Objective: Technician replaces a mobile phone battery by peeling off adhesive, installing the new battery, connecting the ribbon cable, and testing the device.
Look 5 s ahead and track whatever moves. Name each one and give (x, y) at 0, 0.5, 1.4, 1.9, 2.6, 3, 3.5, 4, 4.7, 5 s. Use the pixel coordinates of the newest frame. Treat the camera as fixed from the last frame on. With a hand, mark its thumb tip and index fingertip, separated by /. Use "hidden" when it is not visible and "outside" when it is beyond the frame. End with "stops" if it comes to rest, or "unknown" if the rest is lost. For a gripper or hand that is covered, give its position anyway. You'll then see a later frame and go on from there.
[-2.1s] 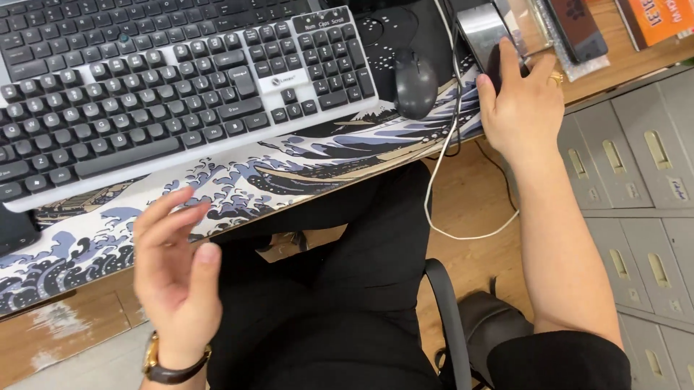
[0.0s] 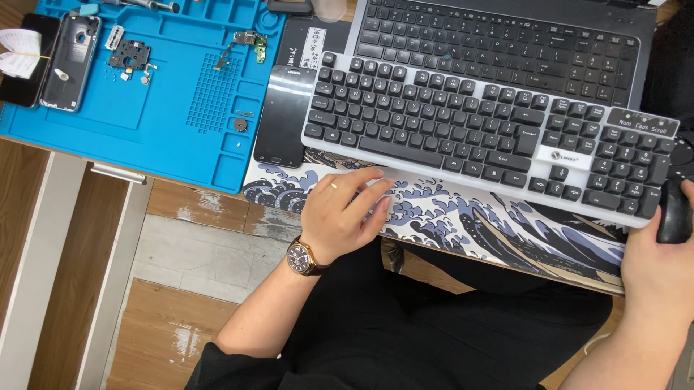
black computer mouse: (673, 212) (675, 211) outside outside outside outside outside outside outside outside
left hand: (388, 194)/(390, 185) (388, 196)/(389, 186) (398, 193)/(398, 181) (398, 192)/(397, 185) (400, 189)/(400, 183) (406, 193)/(407, 187) (406, 190)/(404, 184) (405, 189)/(404, 185) (400, 189)/(401, 182) (407, 186)/(406, 182)
right hand: (656, 203)/(683, 185) (655, 207)/(684, 185) (687, 203)/outside (666, 179)/(673, 151) (646, 193)/(658, 176) (539, 160)/(580, 105) (666, 201)/(663, 185) (693, 185)/(660, 152) outside outside

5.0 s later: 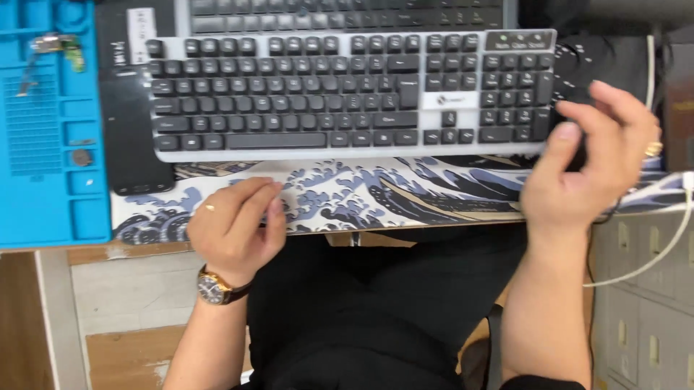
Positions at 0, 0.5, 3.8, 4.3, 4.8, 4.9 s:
black computer mouse: (578, 146) hidden hidden hidden hidden (559, 141)
right hand: (573, 125)/(562, 104) (545, 133)/(536, 109) unknown

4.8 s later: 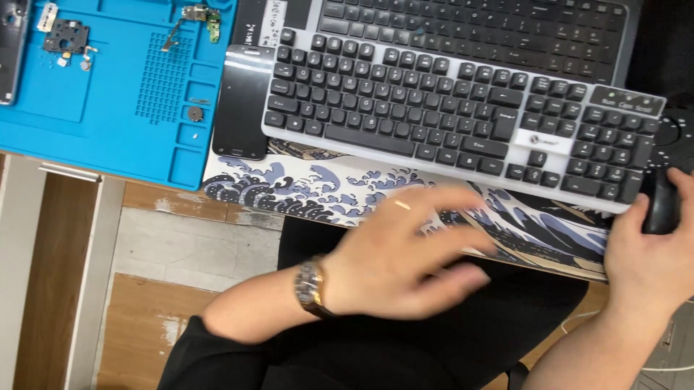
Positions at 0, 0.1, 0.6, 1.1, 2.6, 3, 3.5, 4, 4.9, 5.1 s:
left hand: (476, 278)/(487, 252) (405, 197)/(401, 165) (337, 151)/(304, 109) (327, 144)/(295, 104) stops

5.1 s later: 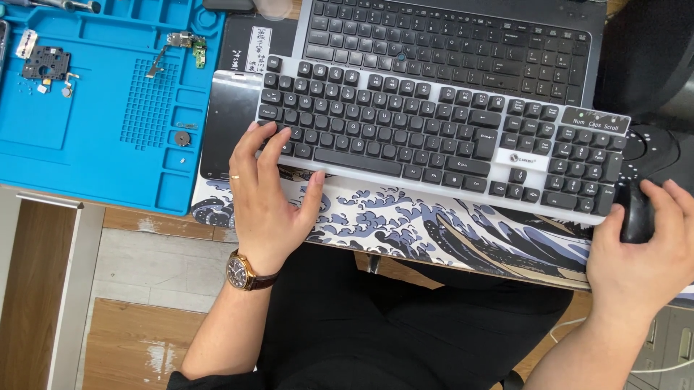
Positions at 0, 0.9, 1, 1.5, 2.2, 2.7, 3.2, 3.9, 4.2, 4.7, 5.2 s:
right hand: (622, 210)/(645, 188) (622, 206)/(644, 182) (622, 207)/(646, 183) (622, 209)/(645, 186) (623, 206)/(646, 180) (622, 206)/(645, 181) (624, 209)/(649, 186) (621, 207)/(644, 180) (621, 205)/(645, 179) (624, 206)/(646, 183) (621, 212)/(673, 182)

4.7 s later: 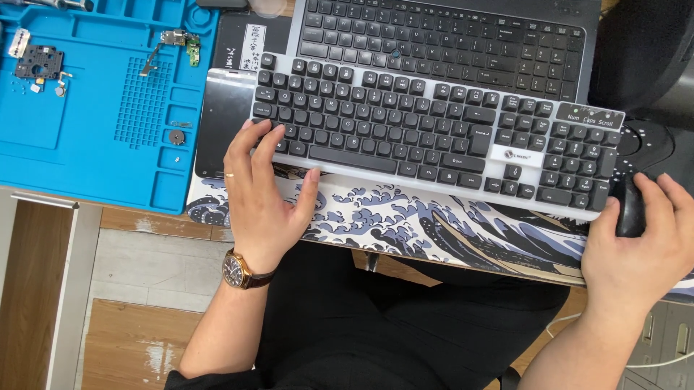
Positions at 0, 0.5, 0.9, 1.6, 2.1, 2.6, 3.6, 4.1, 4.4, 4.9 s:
right hand: (618, 202)/(640, 178) (615, 208)/(666, 177) (613, 200)/(643, 172) (614, 202)/(641, 170) (613, 203)/(643, 172) (618, 202)/(647, 177) (615, 207)/(636, 181) (615, 207)/(637, 180) (616, 202)/(640, 175) (618, 198)/(645, 170)

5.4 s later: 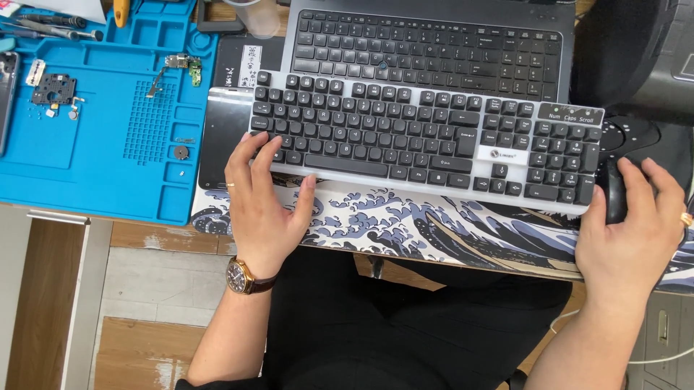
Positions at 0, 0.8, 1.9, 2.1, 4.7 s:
black computer mouse: (614, 191) (627, 210) (627, 210) (627, 210) hidden
black iPhone: hidden outside outside hidden (382, 214)
left hand: (310, 175)/(278, 141) (338, 207)/(307, 174) (344, 214)/(315, 183) (349, 224)/(321, 192) (336, 212)/(415, 195)
right hand: (602, 189)/(625, 162) outside outside unknown

